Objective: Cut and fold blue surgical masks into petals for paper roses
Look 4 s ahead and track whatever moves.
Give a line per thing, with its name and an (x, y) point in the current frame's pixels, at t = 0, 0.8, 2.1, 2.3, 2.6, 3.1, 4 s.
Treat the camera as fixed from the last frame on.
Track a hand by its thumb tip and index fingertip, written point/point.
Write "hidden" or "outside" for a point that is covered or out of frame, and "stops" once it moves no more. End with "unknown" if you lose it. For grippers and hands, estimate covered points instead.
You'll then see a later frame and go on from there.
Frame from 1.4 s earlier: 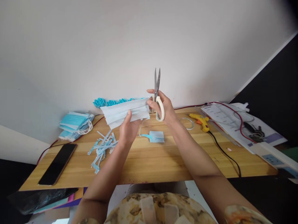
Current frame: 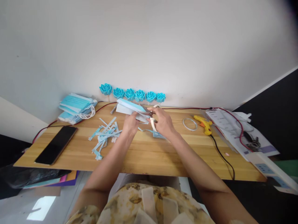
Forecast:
pale blue and white surgical mask: (131, 109) (133, 108) (129, 103) (129, 104) (130, 106) (133, 107) (133, 106)
white-handled scissors: (151, 116) (167, 100) (153, 116) (154, 116) (154, 118) stops
right hand: (148, 118)/(146, 110) (159, 101)/(158, 98) (146, 117)/(143, 116) (147, 117)/(145, 116) (148, 120)/(145, 117) (151, 122)/(146, 118) (149, 123)/(146, 119)

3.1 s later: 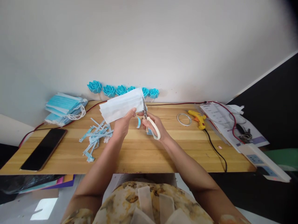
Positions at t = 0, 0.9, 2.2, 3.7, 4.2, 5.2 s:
pale blue and white surgical mask: (122, 105) (122, 104) (126, 105) (132, 107) (132, 107) (126, 107)
white-handled scissors: (147, 118) (146, 118) (149, 117) (153, 115) (153, 115) (149, 116)
left hand: (135, 108)/(132, 114) (135, 107)/(131, 110) (137, 108)/(132, 102) (135, 107)/(133, 102) (134, 108)/(132, 103) (131, 105)/(127, 98)
right hand: (141, 120)/(138, 116) (140, 122)/(137, 117) (143, 119)/(145, 124) (148, 117)/(147, 120) (146, 117)/(148, 122) (141, 120)/(143, 119)

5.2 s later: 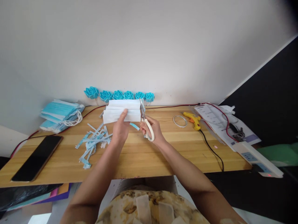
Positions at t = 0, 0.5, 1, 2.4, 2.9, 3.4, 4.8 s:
pale blue and white surgical mask: (122, 111) (110, 105) (116, 93) (131, 108) (134, 106) (133, 108) (111, 100)
white-handled scissors: (145, 119) (140, 123) (139, 124) (148, 117) (153, 113) (152, 115) (140, 124)
left hand: (127, 109)/(123, 102) (121, 106)/(116, 99) (125, 99)/(120, 90) (136, 117)/(136, 112) (129, 109)/(128, 111) (128, 111)/(131, 109) (115, 103)/(115, 100)
right hand: (137, 123)/(139, 122) (134, 128)/(131, 121) (136, 128)/(129, 123) (139, 124)/(140, 114) (142, 118)/(145, 112) (143, 120)/(144, 112) (136, 127)/(139, 129)

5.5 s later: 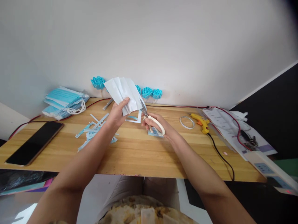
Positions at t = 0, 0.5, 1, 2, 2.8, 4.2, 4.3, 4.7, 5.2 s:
pale blue and white surgical mask: (124, 95) (128, 94) (130, 97) (131, 95) (130, 95) (126, 91) (126, 91) (132, 96) (134, 96)
left hand: (131, 97)/(129, 96) (135, 99)/(135, 103) (139, 105)/(136, 107) (138, 105)/(136, 105) (139, 106)/(136, 105) (136, 101)/(134, 101) (136, 102)/(135, 100) (141, 105)/(138, 104) (142, 106)/(140, 105)
right hand: (143, 119)/(140, 117) (143, 118)/(142, 119) (141, 120)/(141, 120) (139, 121)/(140, 120) (139, 122)/(142, 123) (139, 122)/(138, 115) (139, 121)/(138, 115) (141, 119)/(143, 119) (141, 118)/(145, 121)

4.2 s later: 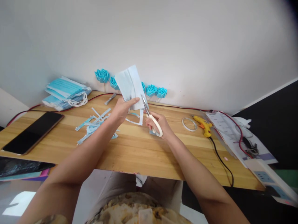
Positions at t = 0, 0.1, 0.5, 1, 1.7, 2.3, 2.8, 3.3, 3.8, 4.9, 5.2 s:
pale blue and white surgical mask: (131, 86) (132, 87) (137, 92) (139, 93) (138, 93) (135, 95) (134, 96) (137, 98) (140, 100) stops
left hand: (141, 98)/(138, 98) (141, 98)/(139, 97) (145, 103)/(143, 101) (146, 104)/(144, 102) (146, 103)/(144, 102) (142, 98)/(139, 97) (142, 98)/(139, 97) (145, 101)/(141, 101) (148, 104)/(144, 104) stops
right hand: (142, 119)/(141, 113) (143, 119)/(141, 113) (145, 117)/(146, 117) (145, 116)/(148, 120) (145, 116)/(146, 118) (143, 120)/(144, 119) (142, 120)/(143, 119) (143, 118)/(143, 118) (146, 116)/(145, 116) (146, 116)/(147, 118) (146, 116)/(148, 119)

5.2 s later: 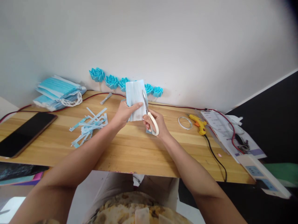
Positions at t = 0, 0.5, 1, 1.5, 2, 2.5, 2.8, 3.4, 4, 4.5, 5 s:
pale blue and white surgical mask: (136, 100) (133, 102) (136, 106) (136, 107) (136, 106) (136, 107) (135, 107) (137, 111) stops
left hand: (144, 103)/(140, 104) (136, 95)/(135, 97) (142, 101)/(138, 102) (142, 101)/(139, 102) (142, 101)/(138, 102) (142, 101)/(139, 102) (138, 97)/(135, 98) (142, 100)/(139, 102) stops
right hand: (141, 115)/(144, 118) (139, 116)/(141, 119) (141, 115)/(139, 114) (141, 115)/(141, 118) (140, 116)/(141, 118) (139, 117)/(142, 118) (139, 117)/(138, 116) (142, 115)/(138, 112) (141, 115)/(139, 113) stops

